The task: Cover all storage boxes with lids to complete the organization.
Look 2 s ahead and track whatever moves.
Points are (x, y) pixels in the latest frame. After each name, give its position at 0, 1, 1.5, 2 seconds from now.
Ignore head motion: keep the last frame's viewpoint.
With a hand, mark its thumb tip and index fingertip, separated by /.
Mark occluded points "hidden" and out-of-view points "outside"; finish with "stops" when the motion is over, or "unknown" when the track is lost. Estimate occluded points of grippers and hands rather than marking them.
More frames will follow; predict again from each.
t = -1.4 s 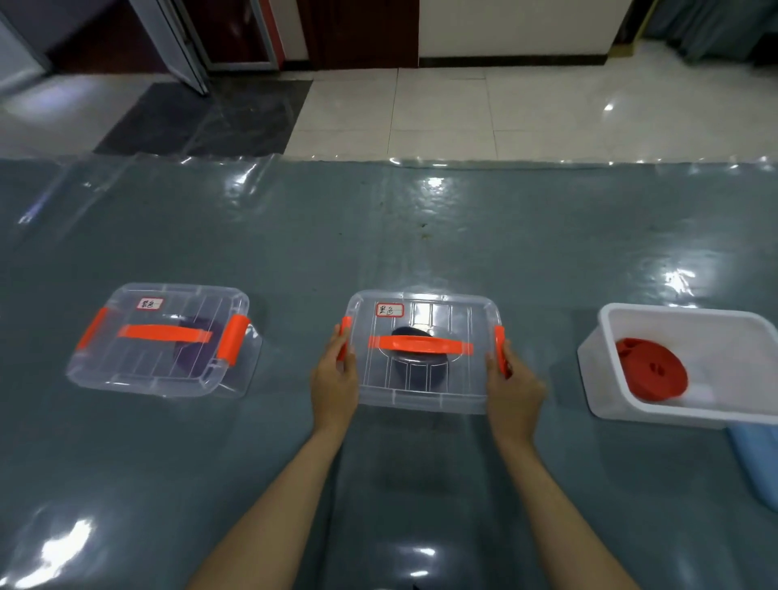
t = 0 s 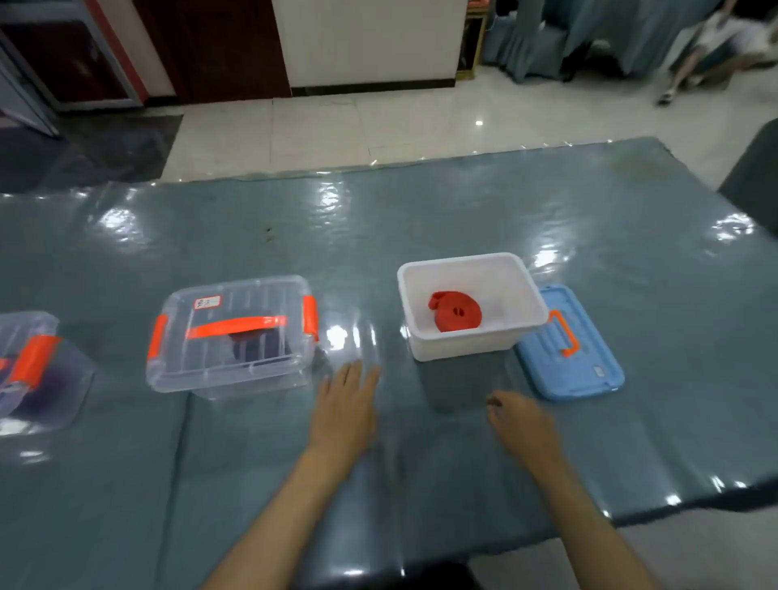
blue lid with orange handle: (568, 343) (591, 284) (466, 297) (463, 301)
left hand: (363, 407)/(374, 366) (417, 377)/(436, 324) (422, 299)/(401, 290) (415, 303)/(396, 289)
right hand: (494, 407)/(490, 403) (615, 294)/(609, 298) (491, 284)/(486, 287) (522, 279)/(520, 261)

